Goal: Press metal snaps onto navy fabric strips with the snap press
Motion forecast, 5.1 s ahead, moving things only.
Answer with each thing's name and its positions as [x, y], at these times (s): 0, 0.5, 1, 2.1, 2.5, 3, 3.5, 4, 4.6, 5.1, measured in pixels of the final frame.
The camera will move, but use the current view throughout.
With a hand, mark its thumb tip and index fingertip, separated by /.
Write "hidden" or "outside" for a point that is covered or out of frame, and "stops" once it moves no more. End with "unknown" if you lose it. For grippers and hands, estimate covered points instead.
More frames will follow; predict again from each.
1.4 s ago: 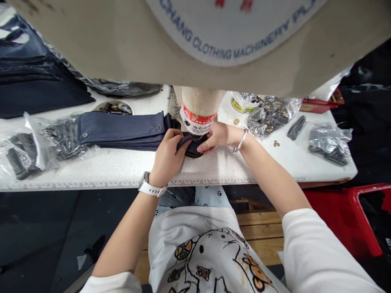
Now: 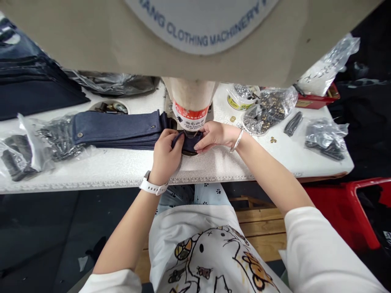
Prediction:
navy fabric strip: [189, 143] [189, 142] [189, 143] [189, 144] [189, 145] [192, 165] [201, 205] [207, 220] [197, 191] [186, 155]
left hand: [183, 136]/[185, 143] [184, 137]/[183, 150] [183, 137]/[183, 147] [183, 138]/[184, 148] [184, 138]/[186, 144] [192, 164]/[189, 167] [198, 206]/[204, 211] [202, 223]/[209, 226] [194, 198]/[187, 207] [188, 150]/[179, 160]
right hand: [192, 150]/[193, 143] [188, 149]/[190, 143] [191, 152]/[191, 143] [190, 152]/[192, 138] [191, 151]/[192, 141] [200, 172]/[203, 164] [211, 213]/[212, 208] [219, 214]/[225, 216] [209, 196]/[209, 192] [197, 165]/[196, 157]

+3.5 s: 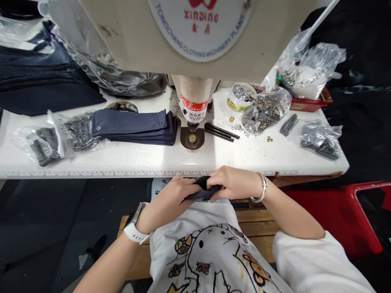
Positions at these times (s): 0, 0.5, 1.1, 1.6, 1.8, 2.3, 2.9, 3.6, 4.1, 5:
navy fabric strip: [201, 193] [205, 205] [197, 179] [188, 148] [189, 151] [188, 143] [188, 140] stops
left hand: [198, 194]/[204, 199] [201, 207]/[207, 211] [194, 184]/[188, 193] [190, 143]/[182, 154] [191, 145]/[186, 156] [189, 137]/[186, 147] [185, 133]/[186, 139] [184, 130]/[185, 135] stops
right hand: [210, 200]/[210, 196] [216, 200]/[222, 202] [208, 184]/[208, 181] [198, 157]/[197, 151] [198, 157]/[200, 152] [197, 153]/[199, 147] [194, 146]/[198, 142] stops

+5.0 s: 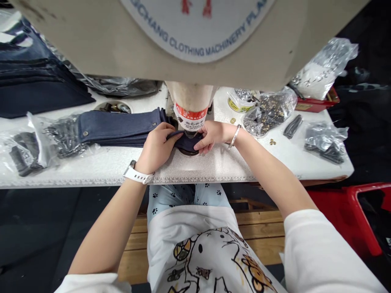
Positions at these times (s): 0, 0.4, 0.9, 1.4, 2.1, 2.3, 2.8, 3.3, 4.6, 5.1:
navy fabric strip: [185, 142] [186, 143] [186, 143] [185, 142] [186, 142] [186, 142] [186, 143] [187, 144] [193, 198] [190, 187]
left hand: [181, 133]/[183, 136] [181, 133]/[183, 136] [180, 133]/[181, 138] [181, 134]/[182, 138] [181, 131]/[182, 135] [181, 132]/[182, 135] [182, 133]/[183, 138] [183, 137]/[183, 140] [196, 207]/[188, 206] [191, 193]/[189, 195]
right hand: [192, 152]/[194, 147] [192, 151]/[194, 146] [192, 153]/[193, 146] [191, 154]/[190, 144] [192, 152]/[192, 145] [192, 153]/[192, 145] [191, 153]/[194, 147] [193, 152]/[191, 146] [203, 200]/[207, 191] [199, 190]/[206, 185]

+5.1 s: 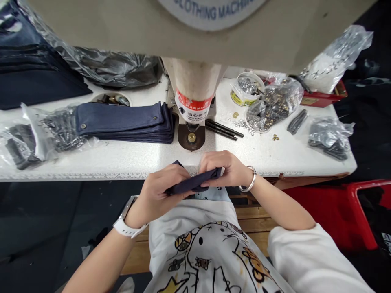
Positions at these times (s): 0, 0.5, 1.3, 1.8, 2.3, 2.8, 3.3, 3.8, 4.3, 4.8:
navy fabric strip: [192, 182] [189, 167] [191, 153] [191, 147] [189, 140] [190, 139] [188, 138] stops
left hand: [193, 188]/[191, 190] [184, 167]/[188, 169] [189, 152]/[184, 153] [185, 145]/[185, 146] [184, 130]/[184, 135] [182, 128]/[183, 130] [182, 127]/[183, 129] stops
right hand: [201, 185]/[208, 180] [195, 172]/[198, 164] [199, 160]/[207, 151] [194, 159]/[200, 149] [190, 141]/[198, 137] [195, 132]/[198, 133] stops

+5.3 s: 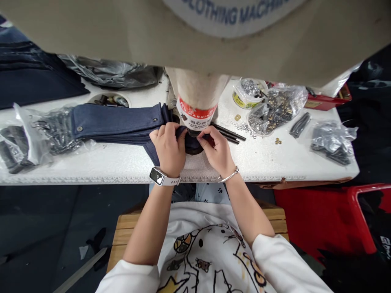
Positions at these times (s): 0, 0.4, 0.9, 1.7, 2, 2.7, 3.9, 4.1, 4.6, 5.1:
right hand: [199, 138]/[196, 139] [190, 144]/[194, 139] [190, 147]/[194, 138] [192, 150]/[193, 138] stops

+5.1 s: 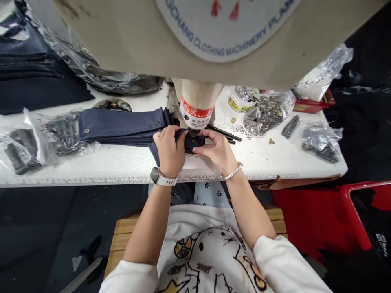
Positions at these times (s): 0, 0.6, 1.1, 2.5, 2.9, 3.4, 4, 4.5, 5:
navy fabric strip: [186, 143] [198, 168] [205, 187] [198, 187] [192, 185] [186, 182] [187, 180] [193, 223] [175, 188]
left hand: [183, 130]/[183, 135] [194, 166]/[194, 171] [204, 186]/[200, 189] unknown
right hand: [192, 150]/[193, 135] [209, 170]/[209, 153] [223, 182]/[226, 175] [236, 186]/[235, 172] [228, 184]/[228, 170] [225, 184]/[222, 169] [229, 182]/[222, 168] [206, 200]/[204, 196] [232, 144]/[233, 142]

